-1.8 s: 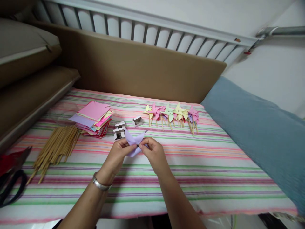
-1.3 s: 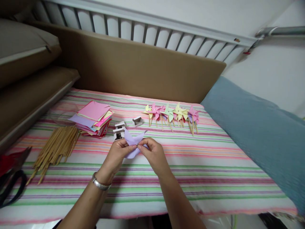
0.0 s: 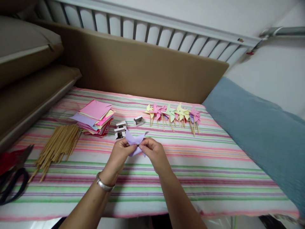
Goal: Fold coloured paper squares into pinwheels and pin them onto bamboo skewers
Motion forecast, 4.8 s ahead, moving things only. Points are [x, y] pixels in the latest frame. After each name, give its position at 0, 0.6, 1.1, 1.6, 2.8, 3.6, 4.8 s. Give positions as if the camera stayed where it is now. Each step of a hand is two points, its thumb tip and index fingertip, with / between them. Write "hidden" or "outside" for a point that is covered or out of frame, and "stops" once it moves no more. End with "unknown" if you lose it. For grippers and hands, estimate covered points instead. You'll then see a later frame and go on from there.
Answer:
purple paper pinwheel: [135, 141] [136, 141] [136, 142] [136, 143] [135, 144] [135, 144] outside
left hand: [139, 145]/[139, 143] [141, 146]/[141, 141] [140, 146]/[140, 142] [140, 147]/[140, 142] [140, 148]/[140, 142] [140, 147]/[139, 141] outside

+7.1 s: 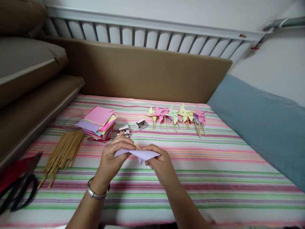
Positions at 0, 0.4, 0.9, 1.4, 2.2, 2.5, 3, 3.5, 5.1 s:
purple paper pinwheel: [138, 155] [139, 155] [139, 155] [140, 154] [133, 150] [132, 150] [123, 141] [132, 139] [184, 111]
bamboo skewer: [138, 148] [138, 148] [138, 147] [137, 147] hidden hidden [142, 153] [150, 164] hidden
left hand: [134, 151]/[137, 150] [135, 152]/[137, 151] [136, 152]/[137, 152] [137, 151]/[136, 151] [135, 149]/[132, 149] [134, 148]/[132, 148] [129, 142]/[125, 137] [136, 144]/[131, 136] [80, 132]/[76, 126]
right hand: [145, 156]/[140, 153] [146, 158]/[141, 152] [145, 157]/[141, 152] [144, 155]/[141, 153] [144, 153]/[142, 153] [144, 154]/[141, 153] [144, 157]/[139, 154] [155, 172]/[153, 173] unknown

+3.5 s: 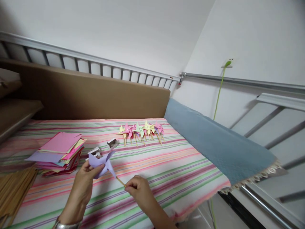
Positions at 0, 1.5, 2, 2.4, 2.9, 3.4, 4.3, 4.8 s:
purple paper pinwheel: [103, 162] [147, 126] stops
bamboo skewer: [120, 181] hidden [148, 137] stops
pink paper square: [61, 142] [61, 142] [61, 142] [61, 142] [61, 144] [81, 136] [94, 160] [94, 161]
left hand: [105, 163]/[101, 157] [40, 164]/[34, 159] unknown

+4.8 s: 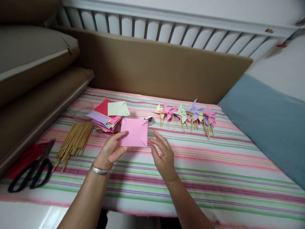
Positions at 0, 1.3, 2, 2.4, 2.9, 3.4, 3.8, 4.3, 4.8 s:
pink paper square: [134, 132] [155, 129] [139, 135] [138, 135] [138, 135] [147, 138] [146, 138] [147, 147] [150, 142]
left hand: [129, 132]/[135, 127] [141, 134]/[145, 132] [135, 135]/[138, 128] [133, 134]/[137, 128] [135, 134]/[137, 131] [144, 139]/[146, 138] [150, 144]/[147, 137] [148, 149]/[145, 139] [151, 143]/[149, 140]
right hand: [153, 147]/[148, 140] [159, 138]/[158, 137] [151, 145]/[147, 141] [146, 150]/[142, 143] [146, 149]/[143, 148] [149, 142]/[149, 144] [149, 142]/[150, 142] [148, 148]/[151, 131] [151, 142]/[155, 132]

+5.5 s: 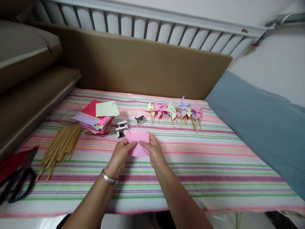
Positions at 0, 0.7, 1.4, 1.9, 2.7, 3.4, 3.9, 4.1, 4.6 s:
pink paper square: [138, 142] [125, 137] [134, 143] [139, 149] [142, 142] [124, 137] [126, 139] [127, 139] [134, 142]
left hand: [138, 141]/[137, 140] [126, 137]/[125, 136] [136, 145]/[136, 145] [137, 153]/[136, 154] [141, 143]/[141, 141] [126, 136]/[124, 137] [128, 137]/[125, 140] [129, 138]/[126, 140] [137, 143]/[136, 142]
right hand: [140, 140]/[143, 132] [134, 147]/[131, 148] [138, 144]/[137, 146] [140, 149]/[142, 128] [142, 141]/[144, 131] [138, 148]/[132, 141] [137, 148]/[132, 148] [137, 148]/[132, 149] [137, 144]/[137, 145]

